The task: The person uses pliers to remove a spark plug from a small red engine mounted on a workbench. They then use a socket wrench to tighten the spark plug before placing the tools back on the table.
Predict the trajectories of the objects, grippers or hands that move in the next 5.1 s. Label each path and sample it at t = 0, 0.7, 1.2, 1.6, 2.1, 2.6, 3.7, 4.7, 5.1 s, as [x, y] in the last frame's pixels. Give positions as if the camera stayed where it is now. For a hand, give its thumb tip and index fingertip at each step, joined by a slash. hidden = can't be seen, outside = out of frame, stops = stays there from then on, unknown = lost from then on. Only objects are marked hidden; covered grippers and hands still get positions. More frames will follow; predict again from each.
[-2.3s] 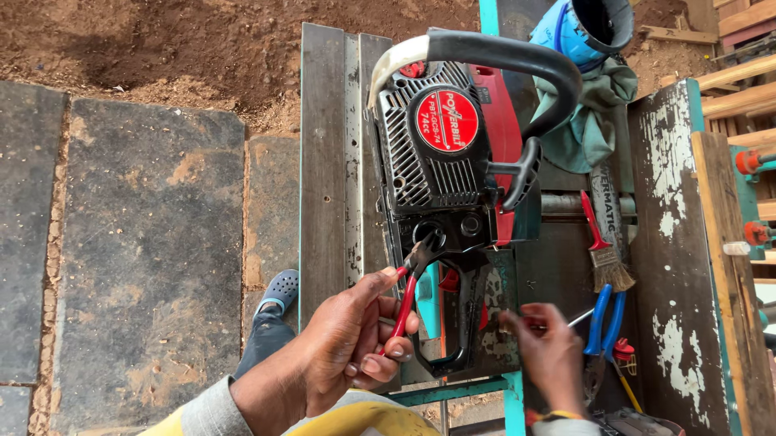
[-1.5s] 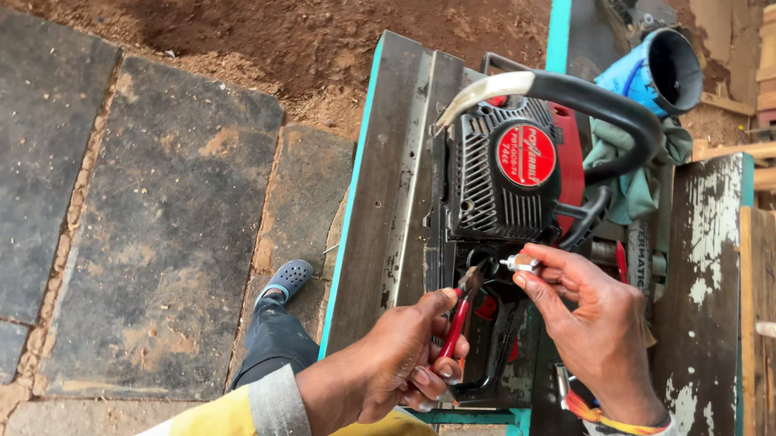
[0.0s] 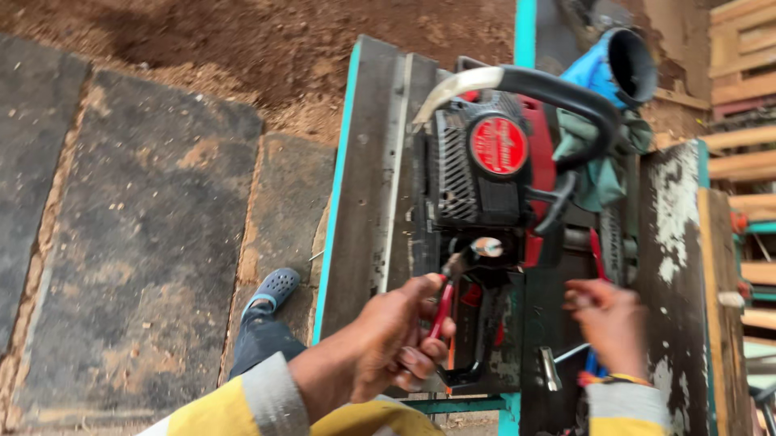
red-handled pliers: [446, 294] [449, 292] [451, 296] [448, 294] [450, 299] [443, 300] [443, 307] [436, 291] [422, 287]
tiny wire hose clip: hidden hidden hidden [473, 275] hidden hidden [512, 254] hidden hidden
left hand: [434, 279]/[444, 330] [436, 276]/[453, 320] [440, 275]/[455, 313] [436, 279]/[443, 285] [440, 279]/[447, 283] [433, 281]/[441, 288] [437, 285]/[441, 292] [432, 267]/[434, 277] [420, 271]/[417, 280]
right hand: [573, 290]/[569, 278] [550, 301]/[545, 299] [494, 297]/[486, 287] [483, 288]/[481, 285] [520, 254]/[507, 247] [536, 261]/[515, 258] [523, 249]/[529, 247] [496, 275]/[505, 275] [492, 275]/[509, 278]

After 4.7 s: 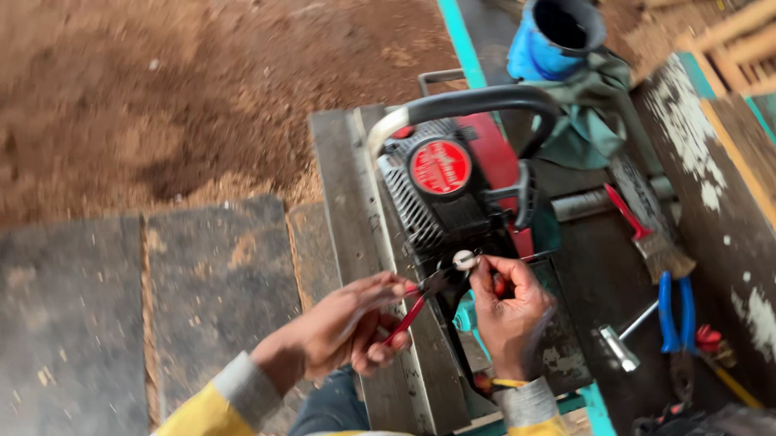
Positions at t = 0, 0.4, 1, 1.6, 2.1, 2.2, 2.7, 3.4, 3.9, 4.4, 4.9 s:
red-handled pliers: [416, 304] [403, 305] [371, 301] [385, 316] [399, 318] [405, 305] [398, 292] [401, 300] stops
tiny wire hose clip: hidden hidden hidden [448, 273] [457, 306] [459, 307] [457, 304] hidden hidden hidden hidden
left hand: [401, 284]/[413, 290] [391, 292]/[399, 299] [360, 286]/[364, 297] [372, 300]/[376, 317] [393, 308]/[399, 323] [393, 296]/[402, 315] [386, 277]/[400, 300] [389, 287]/[396, 304] stops
right hand: [477, 262]/[486, 258] [466, 266]/[482, 263] [457, 278]/[467, 268] [464, 287]/[465, 273] [475, 317]/[467, 293] [476, 315]/[470, 293] [469, 305]/[470, 293] [478, 326]/[475, 307] [476, 323]/[484, 310] [491, 328]/[495, 320] [465, 290]/[473, 285]

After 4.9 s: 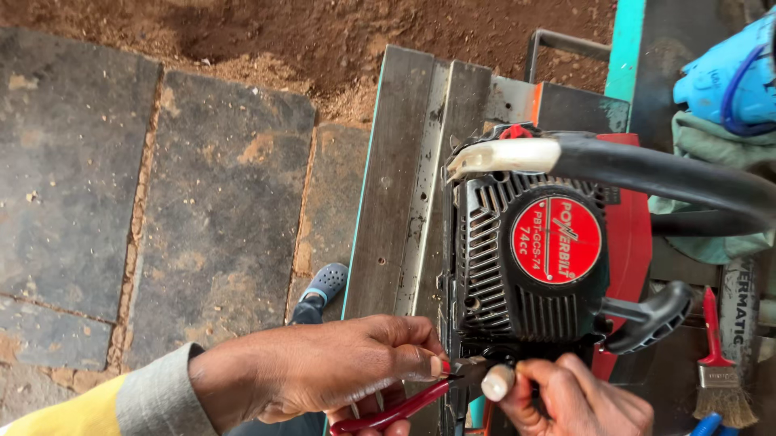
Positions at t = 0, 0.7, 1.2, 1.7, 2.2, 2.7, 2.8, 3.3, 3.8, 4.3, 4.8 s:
red-handled pliers: [440, 381] [449, 387] [450, 383] [431, 365] [437, 385] [448, 410] [449, 411] [450, 402] [440, 386] [442, 387] [444, 396]
small metal and white plug (spark plug or filter): [498, 383] [498, 383] [498, 383] [498, 383] [514, 394] [523, 395] [526, 396] [518, 396] [509, 403] stops
tiny wire hose clip: hidden [582, 407] [515, 412] hidden hidden hidden hidden hidden hidden [513, 388] [515, 404]
left hand: [438, 359]/[440, 382] [452, 365]/[443, 382] [451, 364]/[447, 370] [430, 343]/[436, 350] [438, 392]/[435, 375] [443, 423]/[442, 390] [443, 426]/[441, 392] [447, 409]/[443, 385] [445, 367]/[441, 372] [450, 369]/[442, 399] [452, 378]/[443, 400]
right hand: [521, 368]/[534, 370] [581, 415]/[585, 421] [529, 417]/[535, 427] [538, 401]/[529, 376] [507, 420]/[529, 414] [529, 426]/[550, 428] [522, 423]/[547, 424] [537, 432]/[544, 425] outside [520, 426]/[515, 400] [523, 430]/[511, 400]

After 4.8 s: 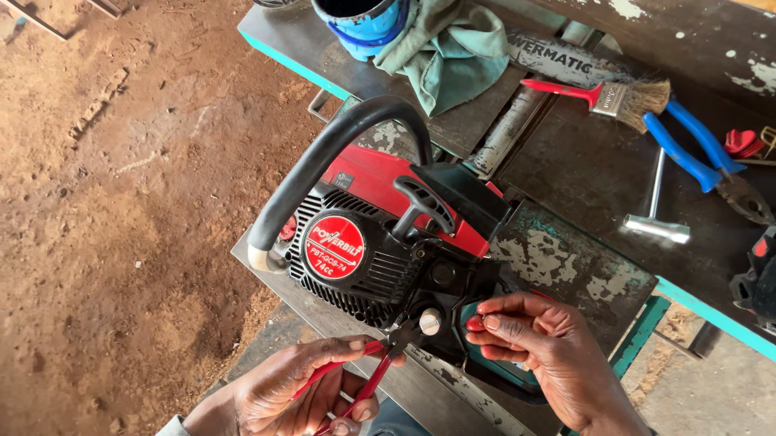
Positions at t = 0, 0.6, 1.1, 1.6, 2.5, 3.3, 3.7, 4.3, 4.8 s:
red-handled pliers: [381, 357] [376, 352] [367, 355] [364, 359] [365, 353] [368, 353] [376, 359] [361, 362] [361, 359]
small metal and white plug (spark plug or filter): [430, 321] [430, 321] [430, 321] [430, 321] [430, 321] [425, 328] [425, 334] [577, 252] [557, 246]
left hand: [360, 343]/[394, 360] [364, 347]/[382, 362] [363, 334]/[376, 365] [380, 365]/[376, 371] [379, 370]/[369, 383] [382, 373]/[370, 379] [385, 382]/[375, 387] [371, 387]/[352, 391] [370, 385]/[359, 393]
right hand: [494, 319]/[481, 310] [475, 335]/[457, 327] [432, 361]/[426, 339] [404, 383]/[400, 357] [401, 384]/[400, 361] [423, 342]/[420, 312] [433, 352]/[435, 324] [561, 256]/[578, 238] [410, 405]/[405, 377]

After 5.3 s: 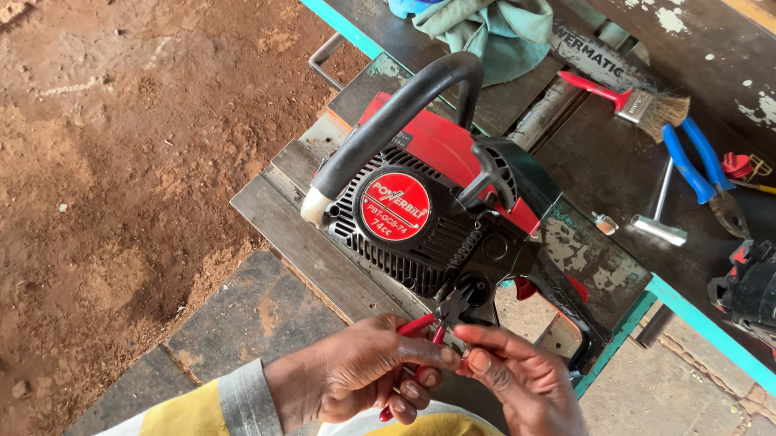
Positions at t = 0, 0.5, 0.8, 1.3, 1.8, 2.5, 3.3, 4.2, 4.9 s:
red-handled pliers: [432, 328] [442, 330] [445, 329] [449, 330] [453, 336] [457, 333] [452, 326] stops
tiny wire hose clip: hidden hidden hidden hidden [500, 345] [500, 275] [495, 305] hidden [481, 361]
left hand: [453, 355]/[449, 370] [462, 353]/[451, 361] [465, 356]/[451, 362] [476, 357]/[463, 366] [454, 305]/[459, 365] [452, 300]/[457, 360] [448, 293]/[453, 351] [476, 334]/[467, 340] [476, 340]/[468, 355]
right hand: [479, 357]/[464, 337] [477, 364]/[468, 356] [482, 373]/[473, 353] [486, 377]/[489, 363] [509, 351]/[515, 354] [504, 282]/[515, 281] [504, 302]/[510, 314] [487, 359]/[492, 344] [490, 379]/[498, 354]

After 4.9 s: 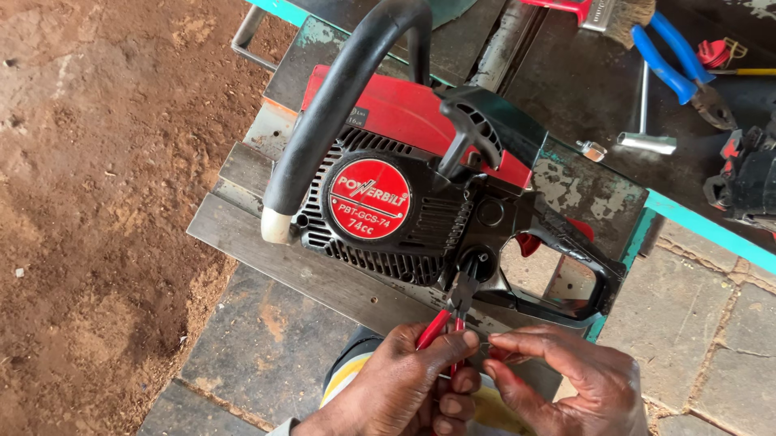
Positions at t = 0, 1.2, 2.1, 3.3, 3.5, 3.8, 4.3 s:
small metal and white plug (spark plug or filter): [593, 150] [593, 150] [593, 150] [593, 150] [593, 150] [601, 156] [545, 245]
tiny wire hose clip: [483, 350] hidden [496, 258] hidden hidden hidden hidden
left hand: [474, 336]/[468, 352] [445, 291]/[468, 350] [448, 291]/[466, 347] [447, 285]/[458, 340] [436, 289]/[449, 343] [430, 295]/[436, 346] [440, 293]/[452, 351]
right hand: [495, 367]/[498, 339] [513, 324]/[518, 336] [498, 274]/[512, 271] [571, 283]/[577, 285] [596, 220]/[599, 219] [589, 166]/[602, 141] [570, 257]/[563, 220]

